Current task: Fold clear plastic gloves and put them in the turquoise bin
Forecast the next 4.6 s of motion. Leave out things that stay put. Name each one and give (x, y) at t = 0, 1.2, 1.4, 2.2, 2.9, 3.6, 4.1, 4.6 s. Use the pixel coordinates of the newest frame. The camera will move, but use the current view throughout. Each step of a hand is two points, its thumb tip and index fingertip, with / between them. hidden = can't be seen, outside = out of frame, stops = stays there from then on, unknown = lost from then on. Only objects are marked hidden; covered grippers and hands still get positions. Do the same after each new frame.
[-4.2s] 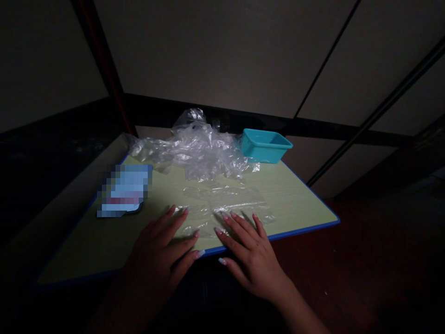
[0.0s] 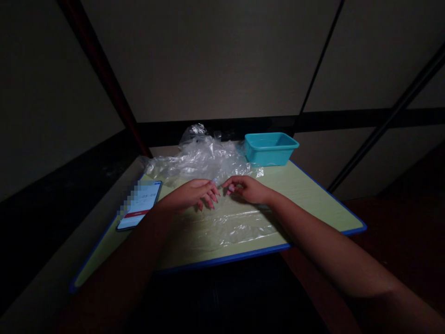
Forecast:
left hand: (218, 183)/(217, 195) (222, 187)/(216, 199) (221, 185)/(217, 197) (217, 176)/(218, 188) (217, 177)/(216, 190) (217, 177)/(217, 190) (207, 170)/(208, 180) (208, 171)/(209, 181)
right hand: (229, 189)/(222, 190) (228, 187)/(224, 187) (230, 182)/(227, 181) (243, 174)/(240, 178) (240, 179)/(240, 180) stops

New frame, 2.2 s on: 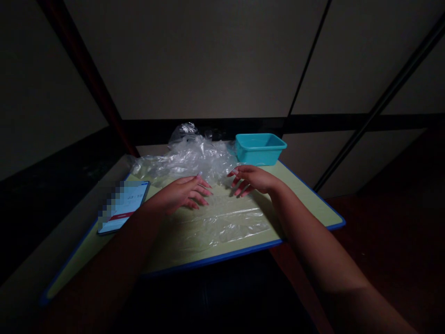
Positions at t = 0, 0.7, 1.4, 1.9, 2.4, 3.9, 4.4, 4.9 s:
left hand: (206, 176)/(208, 188) (206, 176)/(206, 190) (207, 177)/(207, 190) (197, 170)/(198, 180) (197, 171)/(199, 181) (195, 203)/(190, 201) (194, 202)/(190, 202) (202, 203)/(198, 201)
right hand: (233, 174)/(230, 177) (230, 178)/(231, 180) (227, 178)/(231, 181) (227, 177)/(230, 180) (227, 177)/(229, 180) (232, 197)/(232, 195) stops

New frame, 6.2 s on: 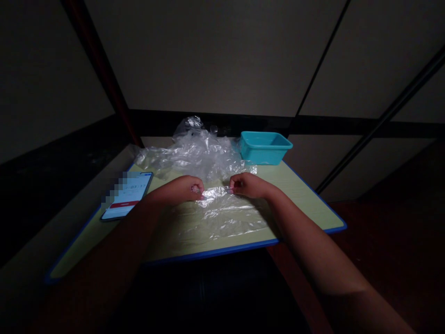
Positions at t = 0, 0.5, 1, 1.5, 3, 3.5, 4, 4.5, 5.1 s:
clear plastic glove: (218, 212) (217, 202) (217, 203) (218, 205) (218, 204) (219, 204) (219, 206) (219, 208) (220, 213)
left hand: (204, 199)/(202, 196) (204, 188)/(202, 189) (206, 191)/(204, 191) (205, 197)/(204, 198) (203, 202)/(200, 195) (197, 199)/(197, 194) (205, 198)/(202, 195) (206, 197)/(205, 199) (209, 200)/(207, 206)
right hand: (230, 192)/(232, 192) (230, 182)/(233, 184) (231, 183)/(235, 184) (230, 171)/(237, 186) (231, 187)/(236, 187) (232, 187)/(235, 187) (233, 189)/(236, 189) (234, 195)/(235, 194) (239, 207)/(238, 201)

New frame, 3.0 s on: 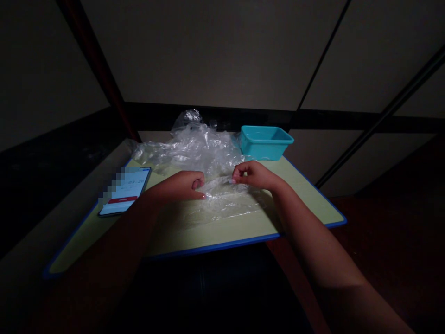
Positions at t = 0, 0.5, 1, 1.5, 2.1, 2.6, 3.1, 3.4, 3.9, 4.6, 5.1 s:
clear plastic glove: (218, 199) (219, 199) (219, 201) (219, 203) (220, 208) (220, 207) (220, 210) (220, 210) (220, 212) (220, 209) (214, 208)
left hand: (203, 197)/(200, 190) (197, 194)/(196, 190) (205, 193)/(201, 190) (206, 192)/(204, 194) (209, 195)/(207, 201) (212, 188)/(209, 192) (220, 204)/(216, 205) (219, 210)/(214, 210) (226, 207)/(217, 213) (223, 205)/(218, 209) (209, 168)/(210, 176)
right hand: (232, 182)/(236, 182) (232, 182)/(235, 182) (233, 185)/(236, 184) (234, 191)/(236, 189) (239, 203)/(238, 196) (235, 195)/(237, 192) (237, 200)/(243, 201) (233, 200)/(242, 202) (231, 198)/(231, 204) (241, 185)/(250, 194) (239, 174)/(239, 176)

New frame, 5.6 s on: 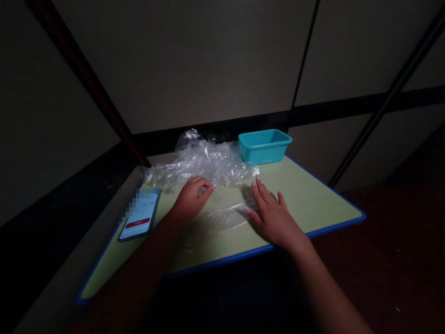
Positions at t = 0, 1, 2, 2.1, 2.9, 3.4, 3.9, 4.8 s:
left hand: (212, 187)/(211, 191) (263, 202)/(245, 190) (255, 204)/(243, 197) (252, 206)/(241, 198) (195, 215)/(184, 205) (192, 214)/(181, 202) (196, 220)/(188, 206) (191, 218)/(187, 203)
right hand: (247, 209)/(250, 184) (245, 220)/(242, 194) stops

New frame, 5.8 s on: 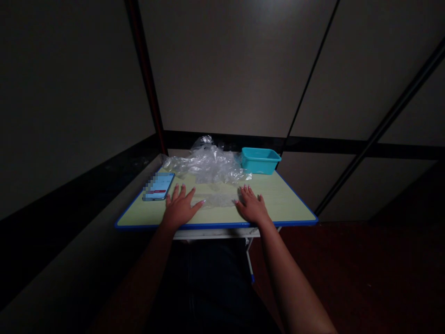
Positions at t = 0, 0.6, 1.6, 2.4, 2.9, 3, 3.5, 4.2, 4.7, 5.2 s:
right hand: (237, 201)/(240, 187) (242, 199)/(240, 188) (240, 196)/(244, 187) (239, 197)/(241, 188) (238, 197)/(241, 188) (238, 197)/(241, 188) (264, 188)/(260, 179) (275, 190)/(272, 180) (276, 190)/(269, 180) (275, 188)/(267, 183)

